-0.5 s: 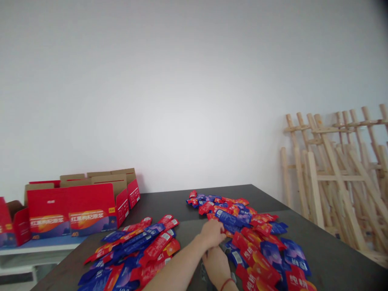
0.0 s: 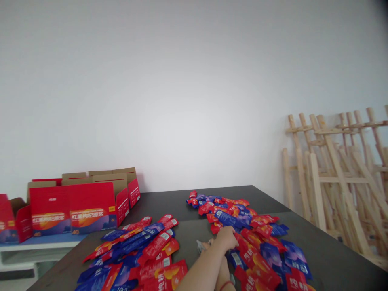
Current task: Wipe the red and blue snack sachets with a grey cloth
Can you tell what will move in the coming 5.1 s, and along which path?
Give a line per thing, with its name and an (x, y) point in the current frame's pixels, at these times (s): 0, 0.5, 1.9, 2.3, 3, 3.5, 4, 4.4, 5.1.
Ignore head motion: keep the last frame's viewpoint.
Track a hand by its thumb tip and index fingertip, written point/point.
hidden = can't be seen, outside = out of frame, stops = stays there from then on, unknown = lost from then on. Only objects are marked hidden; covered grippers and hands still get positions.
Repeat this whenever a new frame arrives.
grey cloth: hidden (202, 268) (210, 265) (204, 265) (208, 274) stops
red snack sachet: (244, 245) (223, 229) (197, 250) (194, 256) (194, 244) (195, 258) (184, 231) (156, 226) hidden
left hand: (240, 238)/(240, 233) (217, 224)/(217, 217) (192, 250)/(193, 250) (191, 257)/(195, 259) (187, 236)/(187, 244) (194, 258)/(200, 248) (176, 235)/(182, 222) (152, 228)/(154, 229) (247, 263)/(248, 250)

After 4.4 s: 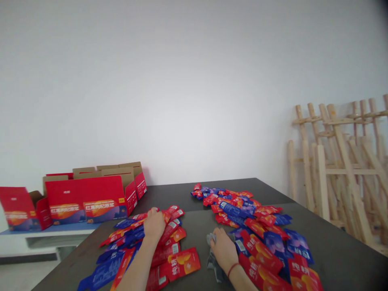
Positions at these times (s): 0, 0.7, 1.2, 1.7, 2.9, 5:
grey cloth: (212, 258) (214, 256) (215, 255) (213, 247) (216, 253) hidden
red snack sachet: (262, 254) (263, 253) (212, 216) (206, 243) (203, 236) hidden
red snack sachet: hidden hidden (267, 276) (267, 276) (267, 276) (228, 218)
left hand: (160, 217)/(162, 218) (251, 250)/(252, 238) (207, 220)/(208, 219) (205, 246)/(210, 242) (195, 235)/(201, 237) (224, 220)/(224, 217)

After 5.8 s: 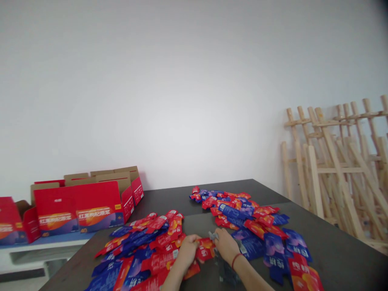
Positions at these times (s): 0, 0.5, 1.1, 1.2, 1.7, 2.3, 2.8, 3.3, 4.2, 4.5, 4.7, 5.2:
grey cloth: (224, 265) (209, 256) (228, 250) (227, 251) (214, 261) (213, 262) (223, 257) (213, 267) (213, 264) (211, 265) (211, 267) hidden
red snack sachet: (205, 249) (201, 250) (196, 242) (197, 242) (198, 241) (190, 232) (203, 234) (197, 244) (153, 214) hidden hidden hidden
blue snack sachet: hidden hidden hidden hidden hidden hidden hidden hidden hidden hidden (239, 236) (222, 224)
left hand: (199, 244)/(204, 244) (199, 237)/(205, 241) (203, 244)/(204, 242) (202, 242)/(203, 243) (198, 229)/(197, 233) (183, 223)/(180, 219) (189, 229)/(191, 231) (199, 238)/(199, 243) (160, 205)/(160, 208) (161, 211)/(159, 208) (208, 222)/(207, 221) (222, 223)/(221, 223)
right hand: (218, 238)/(215, 239) (209, 249)/(205, 246) (208, 241)/(204, 239) (206, 241)/(203, 239) (207, 235)/(204, 233) (204, 247)/(207, 242) (220, 242)/(215, 238) (202, 241)/(199, 239) (212, 251)/(209, 248) (210, 253)/(207, 247) (209, 263)/(205, 255) unknown

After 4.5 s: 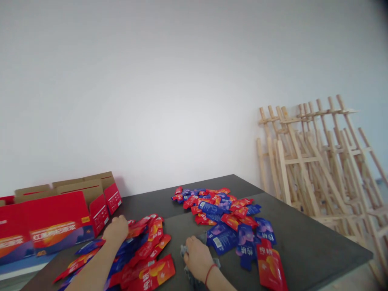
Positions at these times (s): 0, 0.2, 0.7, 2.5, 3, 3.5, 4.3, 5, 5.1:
grey cloth: (189, 265) (189, 267) hidden (203, 257) (206, 256) (207, 253) (208, 250) (199, 258) (199, 258)
blue snack sachet: hidden (216, 232) (200, 222) (157, 229) (140, 241) stops
blue snack sachet: (224, 241) (224, 241) (224, 241) (224, 241) (224, 241) (219, 228) (194, 250) (179, 230) (179, 230)
left hand: (137, 218)/(135, 215) (187, 222)/(187, 221) (201, 221)/(200, 221) (151, 224)/(148, 227) (185, 227)/(184, 226) (218, 236)/(216, 230) (192, 256)/(197, 239) (182, 238)/(183, 231) (182, 238)/(183, 231)
right hand: (188, 254)/(186, 248) (186, 263)/(184, 256) unknown

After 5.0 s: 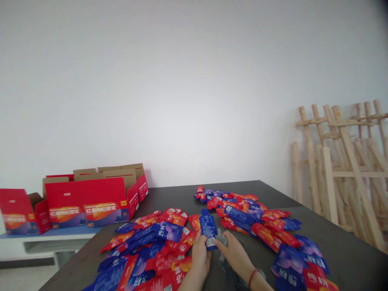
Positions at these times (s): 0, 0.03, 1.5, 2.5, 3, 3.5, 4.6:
grey cloth: (228, 263) (228, 262) (230, 270) (243, 264) (233, 252) hidden hidden
blue snack sachet: (209, 229) (209, 229) (205, 237) (169, 228) hidden hidden hidden
blue snack sachet: (289, 268) (289, 268) (289, 268) (289, 268) (287, 265) (253, 222) (224, 247)
left hand: (210, 237)/(210, 230) (210, 237)/(210, 230) (198, 227)/(202, 227) (158, 226)/(160, 222) (294, 276)/(270, 248) (248, 224)/(246, 222) (220, 238)/(222, 242)
right hand: (218, 242)/(221, 242) (217, 242)/(220, 242) (219, 234)/(215, 231) (231, 258)/(228, 254) (230, 256)/(227, 250) unknown

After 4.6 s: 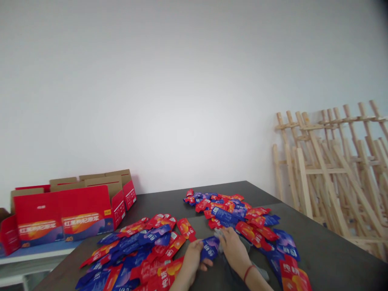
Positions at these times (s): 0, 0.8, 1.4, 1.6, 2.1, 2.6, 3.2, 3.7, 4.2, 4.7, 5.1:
grey cloth: hidden (227, 258) (224, 261) (206, 258) (215, 265) (216, 269) (212, 254) (224, 287) (226, 258) (253, 280) (253, 270)
blue snack sachet: (210, 247) (211, 238) (199, 239) (197, 243) (174, 227) (162, 233) (158, 237) stops
red snack sachet: (295, 275) (295, 275) (295, 275) (295, 275) (295, 275) (295, 275) (297, 287) (242, 246) (219, 238) (225, 260) (227, 250)
left hand: (206, 239)/(209, 243) (202, 251)/(210, 251) (190, 236)/(188, 241) (196, 237)/(193, 239) (164, 228)/(161, 229) (167, 234)/(172, 233) outside/(302, 278) (246, 264)/(251, 247) (217, 242)/(222, 230) (218, 238)/(217, 233) (224, 242)/(220, 242)

